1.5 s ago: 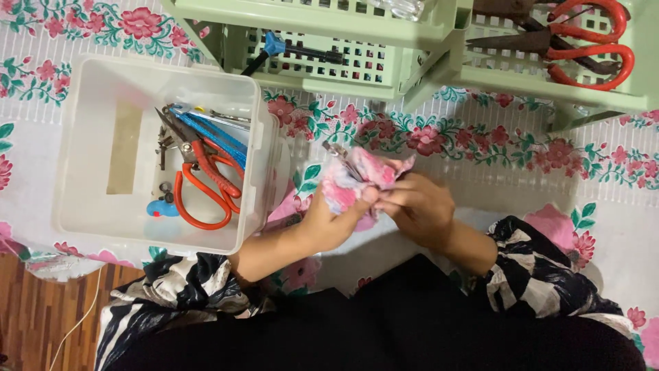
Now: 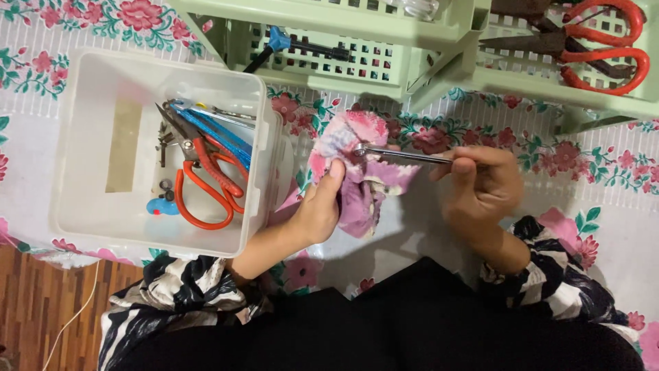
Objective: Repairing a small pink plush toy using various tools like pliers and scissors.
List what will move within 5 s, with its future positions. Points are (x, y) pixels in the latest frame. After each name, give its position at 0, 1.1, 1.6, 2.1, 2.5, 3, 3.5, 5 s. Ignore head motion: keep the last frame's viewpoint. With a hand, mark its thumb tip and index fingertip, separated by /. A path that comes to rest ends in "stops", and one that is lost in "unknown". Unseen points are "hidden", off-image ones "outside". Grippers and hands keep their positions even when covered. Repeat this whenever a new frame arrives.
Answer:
pink cloth: (357, 165) (360, 179) (354, 176) (354, 175) (365, 186) (377, 195) (377, 177) (385, 172)
silver ring wrench: (407, 156) (367, 171) (361, 162) (340, 142) (352, 141) (400, 154) (333, 118) hidden
left hand: (336, 169)/(352, 189) (373, 176)/(381, 175) (365, 166)/(370, 179) (364, 162)/(365, 180) (379, 179)/(381, 190) (380, 204)/(390, 201) (379, 200)/(377, 182) (375, 198)/(364, 185)
right hand: (462, 165)/(464, 155) (397, 192)/(403, 184) (387, 192)/(390, 177) (385, 194)/(396, 175) (379, 191)/(407, 169) (410, 194)/(414, 153) (354, 123)/(348, 106) outside

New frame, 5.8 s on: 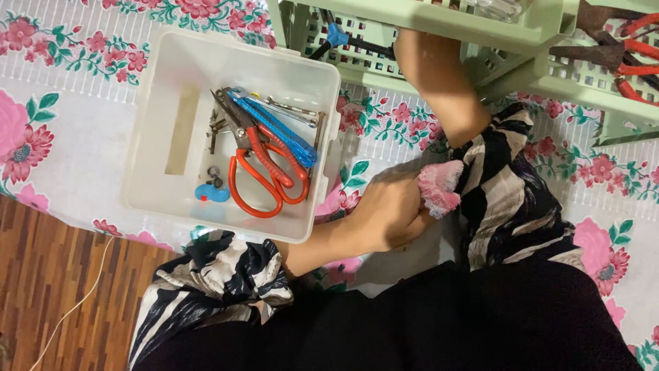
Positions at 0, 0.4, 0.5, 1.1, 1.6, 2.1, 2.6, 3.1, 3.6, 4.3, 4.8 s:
pink cloth: (440, 188) (446, 180) (446, 189) hidden hidden (449, 202) (417, 173) (433, 173) (414, 155) (420, 161) (438, 176)
silver ring wrench: (283, 111) (283, 111) (283, 111) hidden hidden hidden (515, 150) (443, 163) (428, 165) (429, 164) (433, 178)
left hand: (425, 215)/(411, 203) (437, 208)/(422, 197) (442, 211)/(434, 189) (449, 224)/(448, 210) (450, 220)/(442, 214) (449, 226)/(442, 211) (430, 198)/(440, 157) (455, 178)/(446, 183) (420, 143)/(426, 145) (427, 155)/(428, 147) (458, 183)/(458, 175)
right hand: (414, 32)/(416, 23) (417, 67)/(389, 36) (420, 121)/(382, 86) (278, 109)/(280, 105) (289, 118)/(279, 106) (265, 122)/(274, 108) (541, 184)/(532, 170) (449, 180)/(438, 182) (433, 185)/(424, 186) (444, 183)/(428, 177) (441, 183)/(434, 187)

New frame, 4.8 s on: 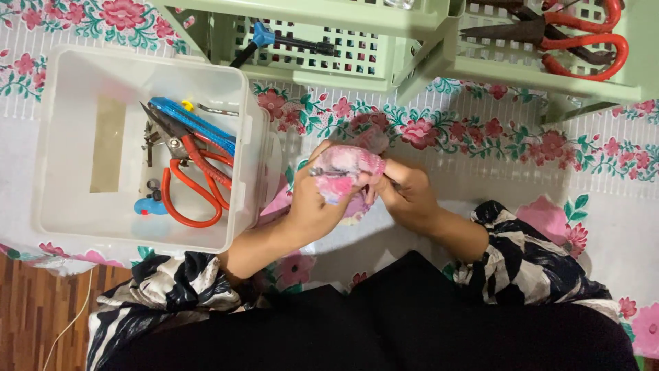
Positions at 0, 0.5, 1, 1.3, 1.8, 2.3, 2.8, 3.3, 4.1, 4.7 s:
pink cloth: (347, 173) (349, 179) (371, 204) (369, 205) (351, 199) (367, 219) (354, 194) (336, 181) (345, 188) (327, 177)
silver ring wrench: (350, 175) (363, 177) (394, 188) (427, 181) (404, 184) (384, 202) (360, 178) (364, 167) (400, 174) (360, 170)
left hand: (365, 179)/(367, 171) (366, 181)/(371, 170) (384, 215)/(392, 207) (381, 214)/(392, 207) (371, 199)/(370, 189) (382, 230)/(391, 222) (372, 198)/(372, 189) (348, 171)/(345, 169) (374, 188)/(356, 178) (331, 155)/(329, 168)
right hand: (368, 177)/(363, 182) (371, 184)/(377, 179) (407, 195)/(407, 172) (476, 175)/(476, 158) (452, 192)/(449, 185) (391, 213)/(389, 198) (366, 203)/(368, 183) (400, 159)/(396, 166) (471, 160)/(441, 162) (394, 180)/(393, 178)

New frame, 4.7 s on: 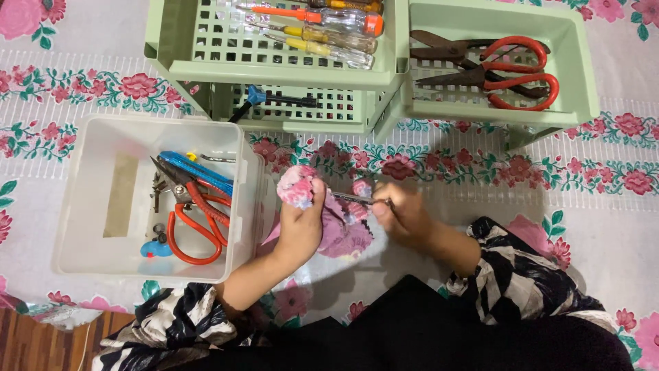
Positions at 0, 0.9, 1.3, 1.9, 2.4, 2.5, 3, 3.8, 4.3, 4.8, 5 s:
pink cloth: (321, 204) (332, 213) (349, 228) (353, 235) (366, 236) (369, 238) stops
silver ring wrench: (348, 197) (332, 196) (354, 216) (370, 210) (348, 168) (316, 158) (308, 134) (300, 107) stops
left hand: (323, 185)/(322, 197) (344, 198)/(345, 194) (367, 222)/(372, 208) (358, 238)/(359, 230) (363, 245)/(372, 218) (366, 247)/(374, 222) (364, 254)/(377, 223) stops
right hand: (377, 204)/(378, 204) (360, 218)/(362, 207) (368, 212)/(383, 205) (371, 219)/(368, 210) (354, 186)/(349, 180) (331, 165)/(327, 159) (310, 93)/(315, 93) (322, 99)/(319, 88) (330, 122)/(316, 109) (329, 126)/(307, 104) (326, 128)/(306, 102)

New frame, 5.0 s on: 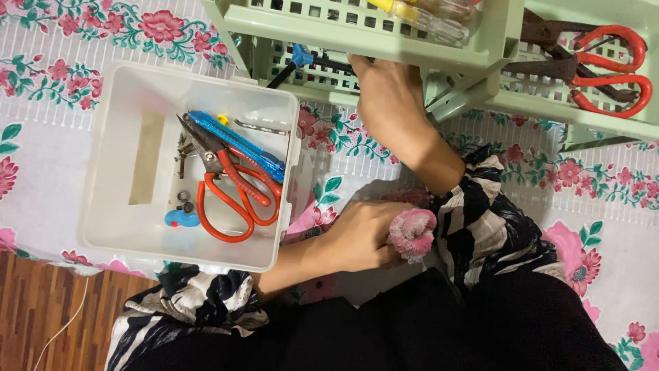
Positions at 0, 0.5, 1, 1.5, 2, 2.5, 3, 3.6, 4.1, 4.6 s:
pink cloth: (413, 233) (414, 234) (426, 255) (434, 254) (436, 253) (383, 184) (386, 190) (402, 201) (398, 200) (391, 203)
blue utility knife: (238, 144) (238, 144) (238, 144) (234, 135) (182, 152) (452, 208) (408, 181) (414, 171) (403, 173) (392, 177)
left hand: (401, 251)/(421, 217) (401, 255)/(418, 223) (402, 258)/(419, 237) (422, 263)/(420, 242) (418, 265)/(426, 245) (387, 175)/(390, 179) (409, 171)/(407, 157) (418, 195)/(430, 168) (406, 194)/(407, 164) (421, 207)/(413, 161)
right hand: (373, 92)/(354, 54) (363, 87)/(358, 49) (259, 205)/(248, 177) (277, 157)/(274, 152) (217, 185)/(248, 167) (456, 224)/(460, 228) (405, 210)/(422, 198) (417, 199)/(417, 182) (408, 206)/(415, 187) (404, 222)/(412, 198)

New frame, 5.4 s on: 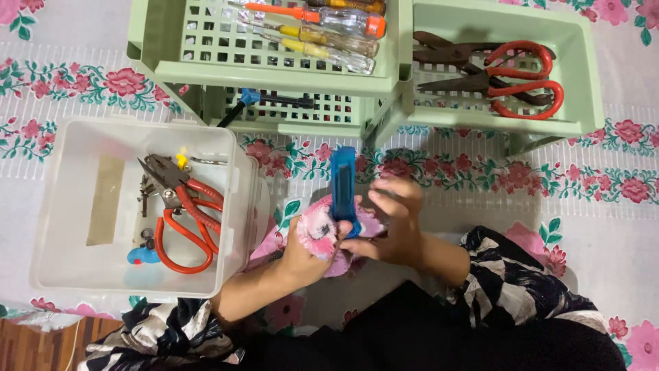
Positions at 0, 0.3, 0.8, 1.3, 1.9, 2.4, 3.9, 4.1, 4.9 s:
pink cloth: (324, 231) (320, 225) (323, 227) (318, 219) (335, 220) (331, 213) (352, 239) stops
blue utility knife: (344, 191) (352, 188) (365, 189) (354, 187) (348, 174) (343, 189) (324, 159) (293, 136) (286, 121)
left hand: (351, 225)/(353, 205) (346, 217)/(340, 219) (353, 223)/(342, 219) (346, 210)/(339, 199) (347, 226)/(327, 174) (343, 207)/(318, 161) (370, 236)/(362, 228) (372, 237)/(365, 236) (369, 239)/(367, 234)
right hand: (342, 243)/(375, 195) (343, 252)/(364, 200) (348, 244)/(374, 204) (351, 234)/(369, 204) (359, 213)/(366, 181) (365, 217)/(361, 193) (363, 187)/(351, 179) (328, 160)/(320, 143) (312, 135)/(302, 125)

